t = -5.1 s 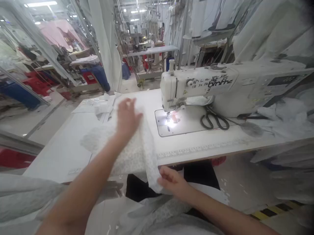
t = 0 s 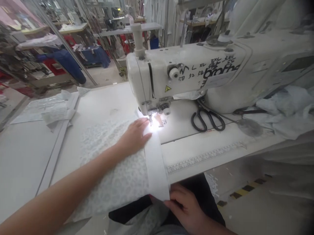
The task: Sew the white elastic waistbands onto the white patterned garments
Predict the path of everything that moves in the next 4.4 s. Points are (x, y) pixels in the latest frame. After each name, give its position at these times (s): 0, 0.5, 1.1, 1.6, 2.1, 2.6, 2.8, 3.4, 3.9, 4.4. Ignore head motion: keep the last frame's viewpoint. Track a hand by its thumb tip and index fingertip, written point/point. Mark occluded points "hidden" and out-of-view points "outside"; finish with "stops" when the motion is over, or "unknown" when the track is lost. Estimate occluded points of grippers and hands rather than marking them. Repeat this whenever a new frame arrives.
white leopard-patterned garment panel: (118, 170) (123, 165) (116, 170) (110, 166) (111, 153) (114, 154) (113, 144) (116, 153) stops
white elastic waistband: (156, 160) (157, 159) (156, 161) (156, 165) (153, 149) (156, 149) (154, 148) (158, 153) (159, 150) (158, 149)
left hand: (152, 133)/(151, 123) (123, 149)/(119, 136) (123, 143)/(121, 129) (156, 179)/(158, 160) (151, 147)/(152, 134) (147, 127)/(146, 121) (160, 203)/(170, 173) (168, 212)/(176, 211) (174, 212)/(180, 212) (177, 210)/(181, 209)
right hand: (167, 202)/(166, 209) (174, 207)/(179, 217) (175, 209)/(170, 207) (175, 217)/(165, 220) (163, 162)/(161, 170) (162, 144)/(155, 145) (190, 202)/(181, 199) (175, 209)/(179, 218) (176, 207)/(181, 220) (186, 206)/(182, 207)

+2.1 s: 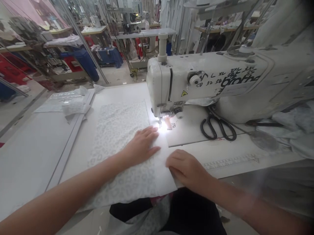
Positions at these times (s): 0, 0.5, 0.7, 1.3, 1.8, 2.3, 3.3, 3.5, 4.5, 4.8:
white leopard-patterned garment panel: (123, 149) (126, 149) (125, 140) (127, 150) (128, 149) (127, 148) (123, 142) (125, 140) (123, 121) (123, 122)
white elastic waistband: (161, 150) (164, 150) (163, 149) (166, 155) (167, 152) (166, 150) (163, 151) (163, 150) (152, 118) (151, 118)
left hand: (159, 147)/(161, 135) (157, 127)/(155, 121) (164, 204)/(177, 176) (172, 215)/(180, 215) (179, 215)/(184, 216) (182, 214)/(186, 213) (157, 167)/(162, 153) (157, 164)/(161, 150) (157, 131)/(160, 129) (157, 145)/(164, 136)
right hand: (171, 164)/(169, 172) (171, 146)/(163, 146) (195, 208)/(186, 203) (180, 212)/(183, 223) (180, 211)/(184, 225) (190, 212)/(187, 212) (185, 209)/(178, 216) (182, 200)/(177, 208) (164, 133)/(161, 137) (167, 138)/(163, 139)

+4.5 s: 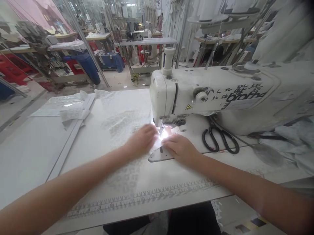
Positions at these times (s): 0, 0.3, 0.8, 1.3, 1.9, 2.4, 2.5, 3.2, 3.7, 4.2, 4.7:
white leopard-patterned garment panel: (123, 131) (123, 131) (124, 125) (124, 123) (124, 123) (95, 145) (82, 150) (80, 143) (92, 138) (94, 140) (90, 141)
white elastic waistband: (153, 127) (153, 127) (152, 122) (152, 119) (150, 118) (97, 171) (74, 177) (65, 169) (81, 155) (84, 155) (76, 160)
left hand: (158, 142)/(161, 139) (158, 157)/(165, 147) (156, 144)/(162, 137) (156, 143)/(162, 135) (158, 141)/(158, 138) (53, 192)/(35, 206) outside (152, 135)/(152, 127) (158, 142)/(161, 138) (158, 142)/(163, 138) (157, 145)/(163, 140)
right hand: (166, 144)/(163, 148) (169, 149)/(164, 150) (167, 146)/(163, 141) (169, 147)/(165, 142) (169, 146)/(166, 145) (139, 163)/(133, 148) (122, 172)/(124, 147) (165, 168)/(161, 153) (168, 157)/(164, 144) (167, 156)/(164, 141) (169, 161)/(161, 147)

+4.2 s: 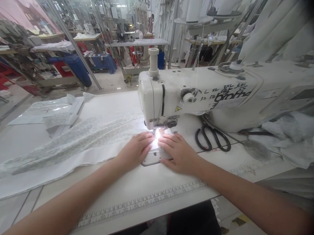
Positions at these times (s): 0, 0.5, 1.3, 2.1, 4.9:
white leopard-patterned garment panel: (81, 149) (77, 150) (64, 147) (74, 168) (96, 187)
white elastic waistband: (69, 166) (61, 172) (36, 173) (64, 193) (72, 222)
black scissors: (211, 136) (211, 136) (221, 144) (177, 221) hidden
left hand: (152, 146)/(156, 141) (150, 149)/(156, 143) (150, 132)/(151, 128) (141, 216)/(142, 215) unknown
right hand: (161, 160)/(157, 145) (163, 165)/(154, 151) (217, 149)/(222, 151) outside/(185, 234) unknown

